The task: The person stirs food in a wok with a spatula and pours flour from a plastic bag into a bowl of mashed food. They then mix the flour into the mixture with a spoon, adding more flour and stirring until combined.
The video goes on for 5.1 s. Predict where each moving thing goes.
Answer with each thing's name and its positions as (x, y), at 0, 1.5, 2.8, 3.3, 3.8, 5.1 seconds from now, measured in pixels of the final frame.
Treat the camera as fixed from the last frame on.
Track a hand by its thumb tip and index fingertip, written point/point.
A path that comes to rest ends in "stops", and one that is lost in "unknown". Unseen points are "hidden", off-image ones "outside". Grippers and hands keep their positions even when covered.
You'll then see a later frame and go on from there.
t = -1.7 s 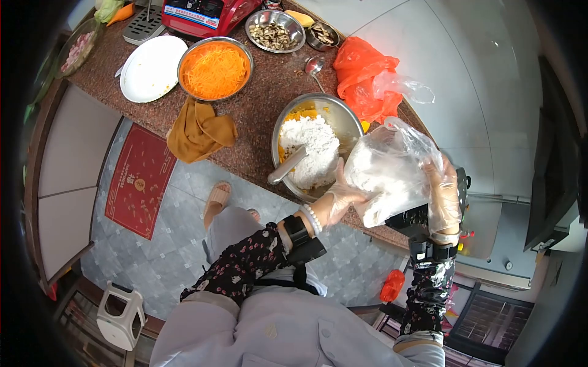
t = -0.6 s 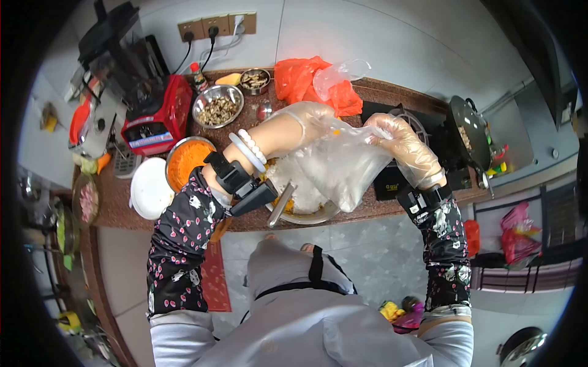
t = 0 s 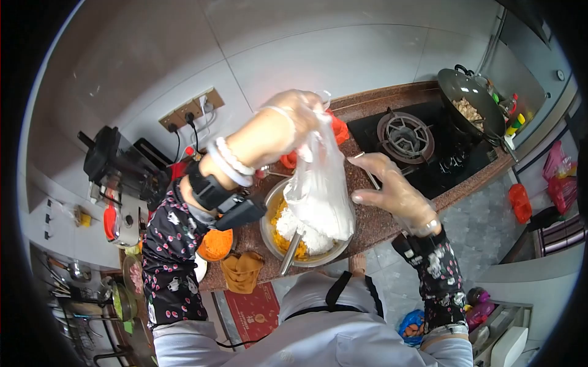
clear plastic bag of flour: (320, 188) (286, 128) stops
metal mixing spoon: (292, 248) (292, 248) (292, 248) (300, 239) (325, 225) (303, 233)
left hand: (326, 120)/(324, 124) (256, 153)/(247, 142) (162, 243)/(167, 221) (162, 254)/(157, 226) (272, 250)/(260, 235) (268, 234)/(255, 223)
right hand: (357, 197)/(355, 163) (381, 178)/(359, 167) (286, 273)/(264, 258) (286, 262)/(285, 252) (335, 241)/(335, 233) (313, 248)/(302, 236)

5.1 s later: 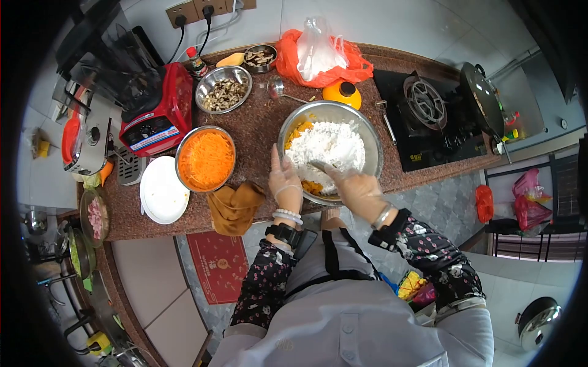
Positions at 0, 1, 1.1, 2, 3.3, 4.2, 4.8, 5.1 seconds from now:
metal mixing spoon: (322, 167) (341, 186) (334, 185) (355, 180) (328, 177) (316, 152) (361, 121) (376, 161)
left hand: (289, 161)/(274, 144) (281, 157)/(275, 146) stops
right hand: (347, 183)/(333, 168) (361, 201)/(339, 180) (351, 200)/(329, 179) (370, 189)/(348, 174) (349, 191)/(324, 169) (353, 158)/(333, 152) (367, 122)/(367, 116) (383, 166)/(369, 158)

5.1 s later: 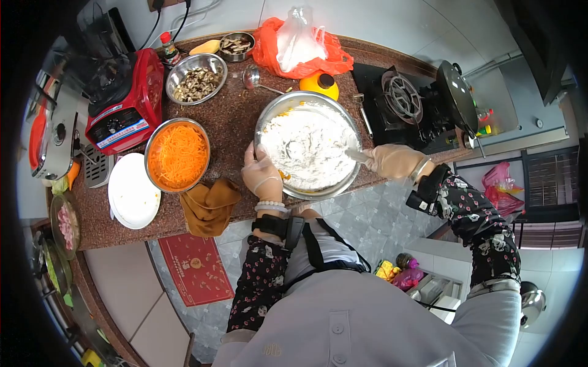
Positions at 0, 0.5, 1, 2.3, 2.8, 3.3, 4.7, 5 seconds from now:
metal mixing spoon: (356, 155) (303, 163) (326, 118) (310, 177) (310, 124) (312, 165) (288, 162) (307, 129)
large steel mixing bowl: (308, 145) (307, 144) (308, 143) (307, 141) (291, 136) stops
left hand: (260, 146)/(256, 141) (261, 147)/(255, 139) (259, 144)/(254, 138) (258, 146)/(256, 138) (241, 138)/(240, 137) stops
right hand: (368, 160)/(352, 152) (323, 172)/(299, 157) (341, 117)/(345, 118) (332, 188)/(311, 168) (331, 130)/(311, 123) (338, 175)/(310, 160) (312, 174)/(289, 157) (318, 138)/(301, 122)

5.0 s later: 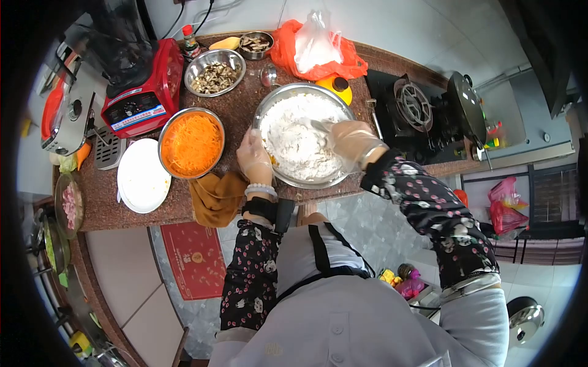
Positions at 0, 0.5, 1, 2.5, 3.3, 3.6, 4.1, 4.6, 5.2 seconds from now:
metal mixing spoon: (321, 127) (289, 149) (310, 169) (318, 94) (333, 155) (317, 123) (312, 94) (352, 139) (324, 160)
right hand: (331, 136)/(315, 120) (308, 162)/(292, 150) (336, 175)/(319, 168) (337, 90)/(330, 88) (353, 170)/(329, 146) (344, 123)/(349, 121) (331, 89)/(336, 86) (369, 153)/(372, 150) (329, 163)/(332, 177)

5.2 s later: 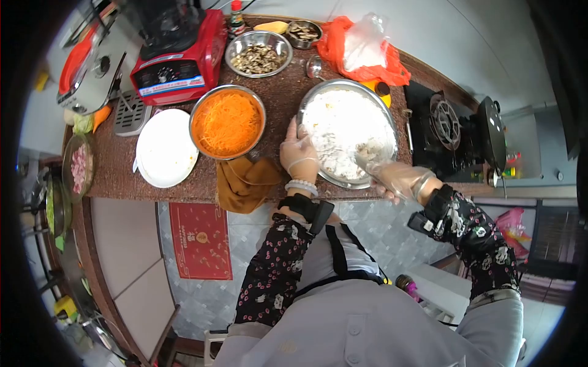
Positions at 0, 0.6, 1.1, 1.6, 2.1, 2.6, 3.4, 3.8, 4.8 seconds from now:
metal mixing spoon: (364, 163) (378, 165) (346, 170) (368, 148) (340, 163) (353, 144) (356, 131) (375, 126) (362, 126)
right hand: (369, 167)/(369, 182) (395, 174)/(404, 168) (353, 179)/(360, 194) (376, 149)/(368, 163) (348, 178)/(354, 175) (358, 142)/(351, 154) (366, 140)/(353, 127) (382, 110)/(382, 112) (373, 101)/(366, 109)

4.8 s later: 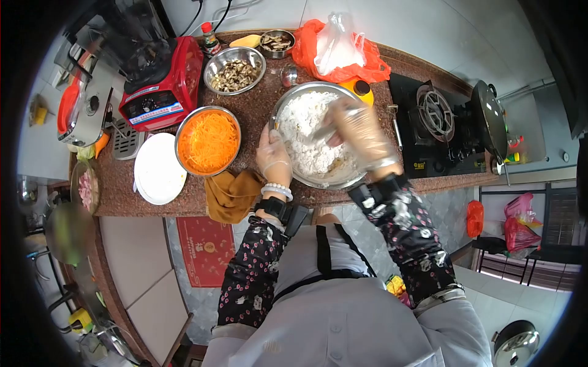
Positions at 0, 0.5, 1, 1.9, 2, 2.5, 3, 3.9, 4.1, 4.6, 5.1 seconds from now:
metal mixing spoon: (322, 132) (351, 127) (347, 141) (346, 141) (352, 140) (342, 119) (332, 93) (330, 121) (326, 93) (337, 93) (341, 97)
right hand: (330, 105)/(326, 114) (363, 102)/(356, 109) (357, 121)/(351, 129) (354, 120)/(350, 127) (362, 117)/(357, 127) (354, 93)/(349, 105) (355, 66)/(351, 74) (333, 90)/(331, 104) (333, 66)/(331, 77) (345, 71)/(341, 78) (353, 74)/(349, 84)

